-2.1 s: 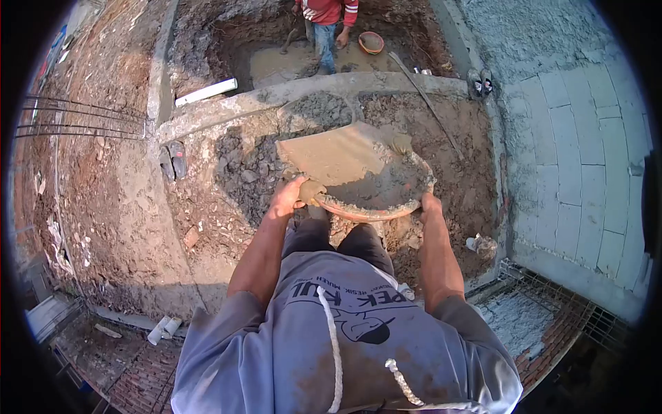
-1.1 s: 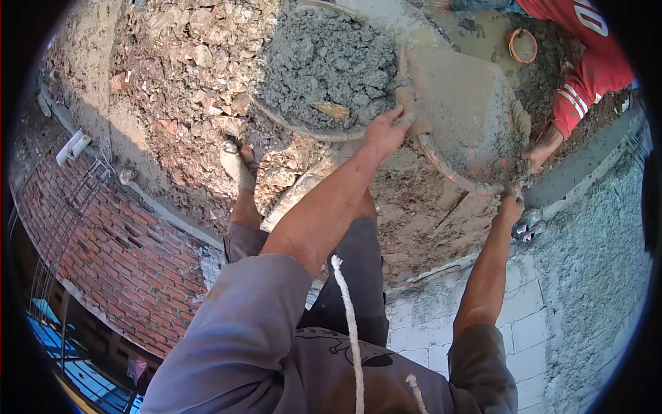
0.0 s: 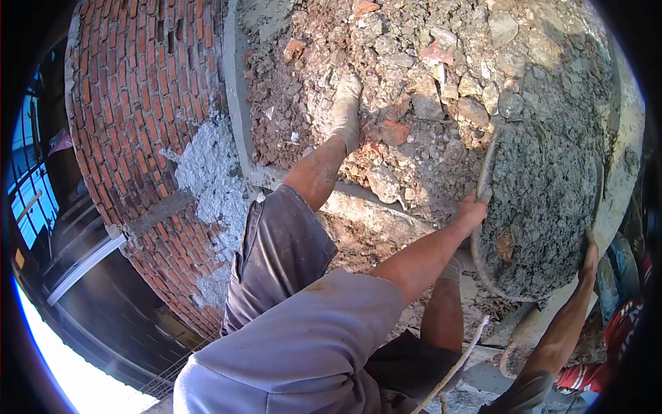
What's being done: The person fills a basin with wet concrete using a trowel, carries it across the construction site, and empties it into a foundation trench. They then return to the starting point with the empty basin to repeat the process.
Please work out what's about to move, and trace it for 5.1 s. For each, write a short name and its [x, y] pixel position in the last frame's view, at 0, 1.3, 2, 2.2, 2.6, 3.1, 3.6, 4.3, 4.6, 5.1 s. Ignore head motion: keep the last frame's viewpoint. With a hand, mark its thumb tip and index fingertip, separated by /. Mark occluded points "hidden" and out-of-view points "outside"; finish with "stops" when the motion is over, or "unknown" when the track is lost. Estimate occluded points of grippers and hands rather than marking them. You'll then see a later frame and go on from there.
orange ribbed scoop basin: [538, 207] [221, 119] [233, 41] [242, 43] [183, 58] [114, 5] hidden hidden hidden hidden
left hand: [487, 196]/[485, 195] [186, 115]/[194, 118] [204, 104]/[207, 104] [226, 145]/[231, 148] [230, 109]/[237, 114] [154, 127]/[159, 129] [152, 136]/[160, 139] [137, 159]/[145, 164] [120, 156]/[127, 157] [137, 169]/[144, 169]
right hand: [589, 229]/[582, 231] [254, 60]/[271, 68] [287, 0]/outside [280, 3]/outside [193, 45]/[201, 46] outside unknown

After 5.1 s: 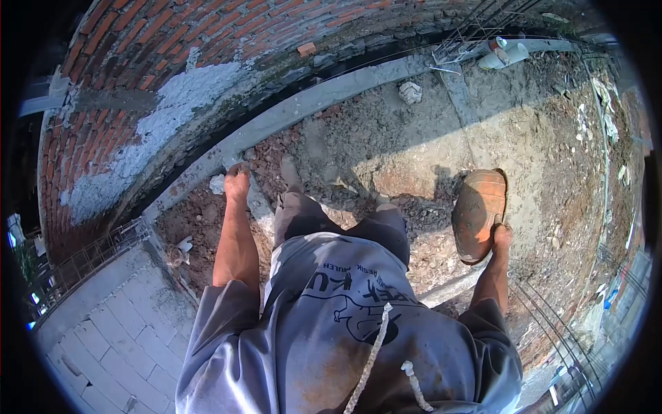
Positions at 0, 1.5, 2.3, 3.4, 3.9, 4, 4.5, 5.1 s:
orange ribbed scoop basin: [479, 215] [395, 175] [408, 131] [401, 236] [389, 177] [386, 165] [345, 104] [328, 194]
left hand: [245, 168]/[243, 166] [255, 98]/[260, 95] [232, 84]/[236, 84] [223, 114]/[226, 115] [209, 128]/[211, 130] [212, 129]/[214, 129] [213, 145]/[212, 145] [185, 226]/[185, 222]
right hand: [498, 219]/[498, 225] [444, 188]/[448, 195] [459, 163]/[470, 161] [454, 262]/[455, 267] [440, 213]/[447, 225] [442, 203]/[448, 215] [423, 137]/[427, 144] [416, 177]/[429, 183]

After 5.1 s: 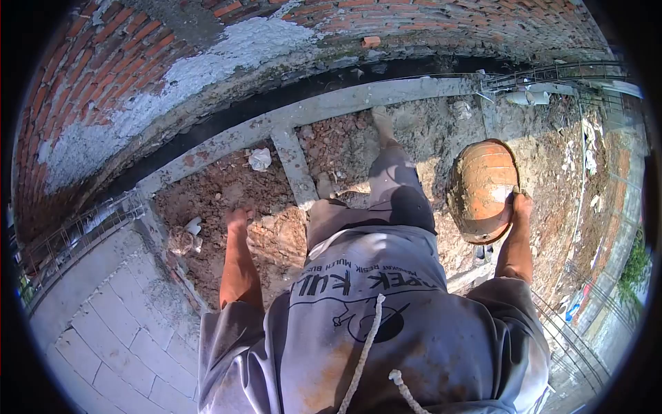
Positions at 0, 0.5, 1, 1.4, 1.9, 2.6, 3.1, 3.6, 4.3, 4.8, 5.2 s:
orange ribbed scoop basin: [484, 191] [483, 158] [460, 133] [477, 187] [495, 216] [512, 193] [515, 207] [520, 212] [521, 248] [509, 261] [508, 260]
left hand: [244, 205]/[240, 200] [282, 213]/[286, 213] [248, 212]/[249, 209] [289, 186]/[286, 182] [289, 185]/[285, 182] [301, 181]/[295, 177] [290, 172]/[291, 171] [341, 154]/[332, 152] [488, 164]/[480, 159] [520, 161]/[511, 155] [499, 165]/[491, 160]
right hand: [517, 188]/[518, 193] [518, 149]/[527, 153] [499, 146]/[501, 145] [506, 189]/[510, 192] [522, 209]/[525, 215] [540, 198]/[541, 199] [547, 207]/[548, 214] [545, 216]/[545, 218] [529, 256]/[528, 255] [516, 270]/[514, 271] [518, 265]/[515, 267]

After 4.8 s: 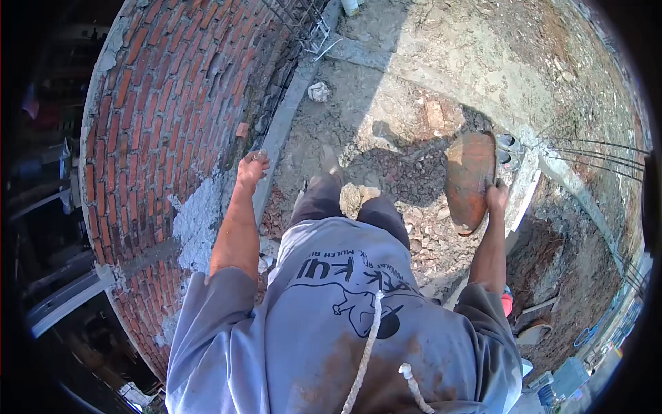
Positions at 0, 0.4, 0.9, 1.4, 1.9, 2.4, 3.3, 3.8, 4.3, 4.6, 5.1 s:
orange ribbed scoop basin: [470, 181] [467, 180] [461, 161] [460, 166] [468, 182] [458, 181] [451, 161] [422, 139] [433, 146] [430, 149] [430, 160]
left hand: [265, 152]/[264, 154] [265, 179]/[265, 178] [267, 165]/[268, 167] [258, 145]/[259, 147] [262, 156]/[261, 159] [276, 140]/[276, 140] [276, 207]/[276, 205] [265, 202]/[264, 200] [261, 209]/[259, 205] [246, 195]/[247, 193] [258, 137]/[259, 137]
right hand: [491, 181]/[496, 181] [487, 173]/[494, 173] [483, 160]/[490, 158] [482, 167]/[487, 167] [484, 180]/[490, 181] [476, 183]/[482, 185] [471, 158]/[476, 159] [445, 134]/[451, 136] [450, 143]/[454, 146] [447, 145]/[455, 147] [452, 168]/[455, 166]

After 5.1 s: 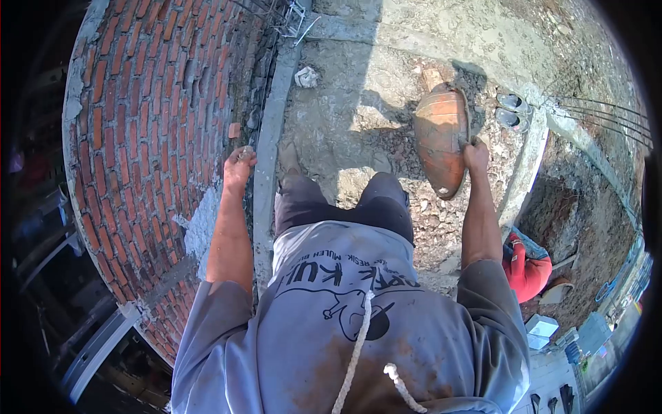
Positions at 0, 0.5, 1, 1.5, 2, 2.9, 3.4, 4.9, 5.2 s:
orange ribbed scoop basin: [442, 140] [465, 161] [468, 174] [456, 189] [454, 217] [465, 284] [480, 260] [446, 333] [446, 341]
left hand: [249, 151]/[250, 148] [275, 167]/[275, 166] [297, 170]/[291, 165] [294, 225]/[293, 220] [297, 285]/[296, 281] [345, 287]/[341, 279] [350, 301]/[344, 295] [308, 327]/[306, 321] [333, 312]/[331, 307]
right hand: [468, 146]/[469, 144] [486, 171]/[487, 165] [490, 189]/[493, 186] [479, 192]/[481, 187] [474, 231]/[477, 221] [480, 293]/[481, 287] [489, 272]/[490, 267] [461, 340]/[463, 338] [460, 348]/[462, 344]

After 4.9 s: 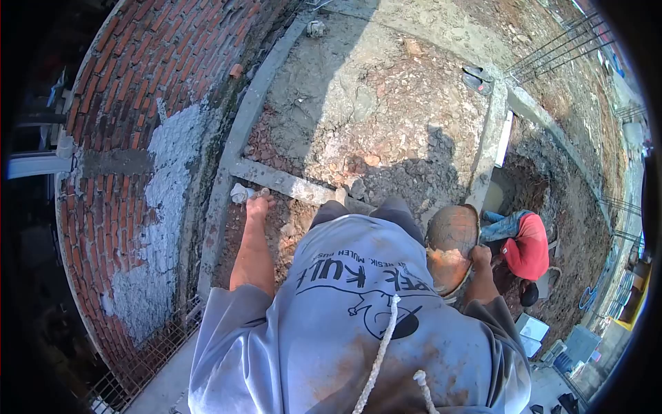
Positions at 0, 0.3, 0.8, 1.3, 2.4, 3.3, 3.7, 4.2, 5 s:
orange ribbed scoop basin: [452, 248] [453, 262] [451, 282] [452, 270] [433, 292] [410, 316] [423, 306] [404, 311] [420, 315]
left hand: [267, 190]/[265, 192] [302, 194]/[300, 191] [362, 199]/[353, 192] [339, 211]/[330, 205] [352, 149]/[346, 147] [369, 153]/[364, 151] [398, 156]/[392, 154] [389, 157]/[384, 157] [396, 163]/[388, 161]
right hand: [474, 252]/[475, 252] [475, 268]/[474, 267] [467, 287]/[466, 288] [466, 279]/[467, 278] [442, 313]/[440, 316] [417, 334]/[411, 335] [423, 329]/[419, 330] [408, 330]/[404, 331] [422, 335]/[416, 335]

